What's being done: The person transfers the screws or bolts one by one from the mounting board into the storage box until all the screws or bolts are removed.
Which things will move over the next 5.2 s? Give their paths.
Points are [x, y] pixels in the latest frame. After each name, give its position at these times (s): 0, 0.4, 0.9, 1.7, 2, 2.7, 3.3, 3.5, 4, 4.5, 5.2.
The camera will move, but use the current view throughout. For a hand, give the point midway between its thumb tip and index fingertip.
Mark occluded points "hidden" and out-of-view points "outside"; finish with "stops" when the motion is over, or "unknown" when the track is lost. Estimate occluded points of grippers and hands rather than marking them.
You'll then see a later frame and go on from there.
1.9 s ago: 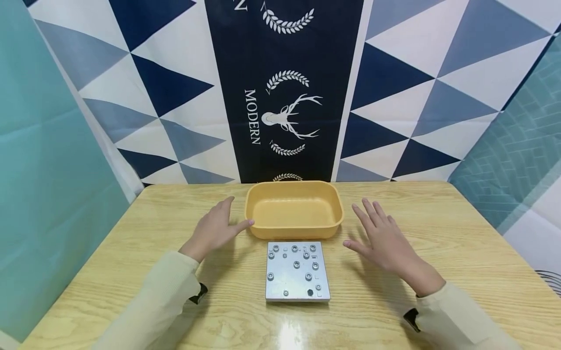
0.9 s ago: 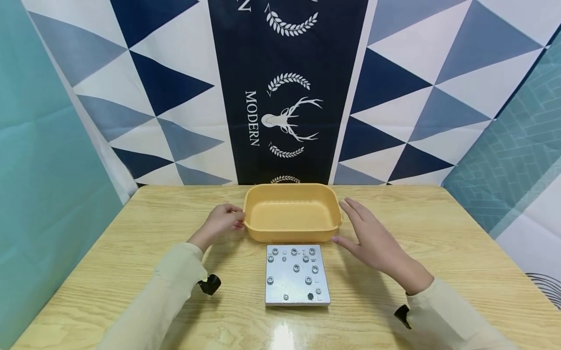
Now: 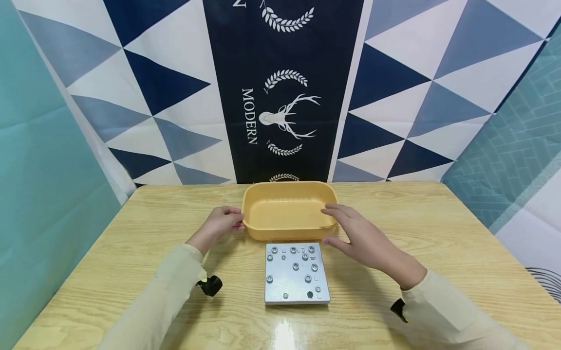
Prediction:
right hand: [332, 225] [329, 232] [325, 242] [321, 259] [320, 264] [322, 264] [322, 265] [323, 265] [325, 264] stops

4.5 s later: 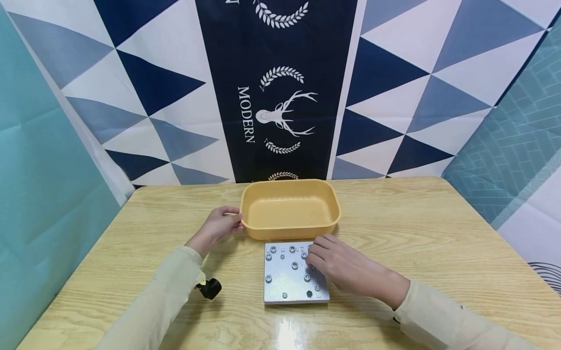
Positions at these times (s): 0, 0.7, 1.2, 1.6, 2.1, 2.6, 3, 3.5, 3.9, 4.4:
silver socket-head bolt: hidden [312, 265] [313, 261] [313, 253] [312, 238] [309, 215] [302, 204] [290, 192] [287, 185] [291, 202]
right hand: [323, 262] [325, 259] [325, 254] [324, 251] [322, 237] [319, 213] [311, 203] [299, 189] [295, 183] [294, 185]

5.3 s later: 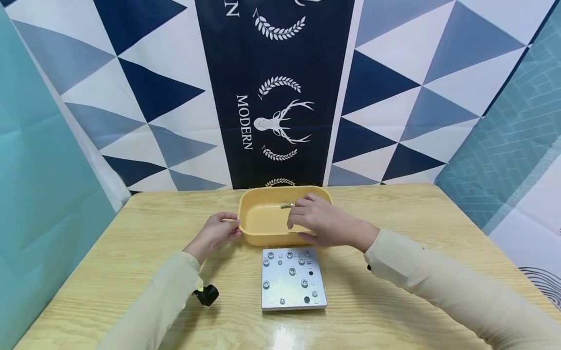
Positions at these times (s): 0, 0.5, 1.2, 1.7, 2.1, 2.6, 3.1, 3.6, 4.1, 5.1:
silver socket-head bolt: [308, 254] [308, 254] [308, 256] [308, 256] [310, 259] [310, 258] [311, 256] [309, 255] [307, 247] [302, 225]
right hand: [303, 232] [310, 248] [316, 257] [316, 256] [317, 257] [317, 256] [316, 254] [317, 251] [315, 245] [309, 225]

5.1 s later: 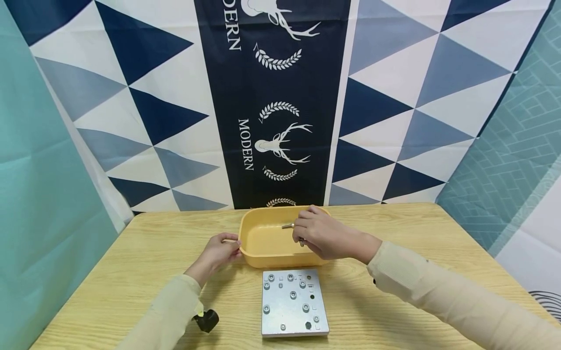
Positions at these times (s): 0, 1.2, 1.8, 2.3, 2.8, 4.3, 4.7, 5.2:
silver socket-head bolt: [302, 242] [294, 225] [289, 223] [284, 224] [283, 240] stops
right hand: [308, 242] [300, 224] [296, 222] [292, 222] [291, 220] [295, 276] stops

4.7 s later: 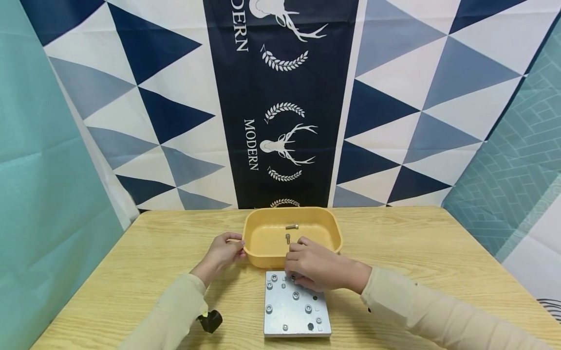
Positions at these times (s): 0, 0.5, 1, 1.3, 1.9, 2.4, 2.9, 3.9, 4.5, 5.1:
silver socket-head bolt: [293, 278] [292, 278] [292, 278] [292, 275] [295, 270] [299, 253] [301, 241] [295, 223] [271, 241] [271, 241]
right hand: [300, 280] [299, 280] [299, 276] [299, 272] [303, 265] [306, 249] [305, 237] [304, 218] [300, 218] [293, 237]

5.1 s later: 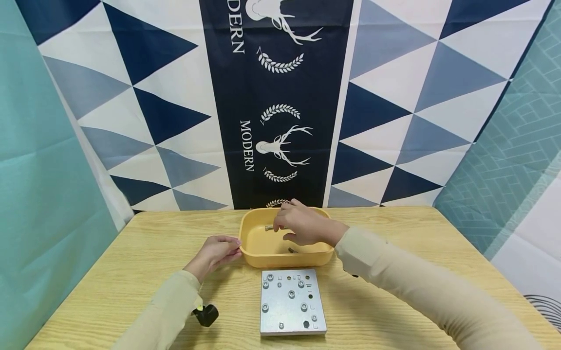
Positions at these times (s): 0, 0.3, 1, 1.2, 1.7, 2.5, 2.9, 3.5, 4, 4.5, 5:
silver socket-head bolt: [270, 277] [270, 277] [270, 277] [270, 277] [269, 277] [269, 276] [270, 275] [273, 270] [278, 261] [282, 256] [287, 248]
right hand: [289, 237] [285, 246] [275, 272] [275, 275] [277, 279] [275, 277] [276, 274] [281, 269] [285, 262] [289, 255] [293, 248]

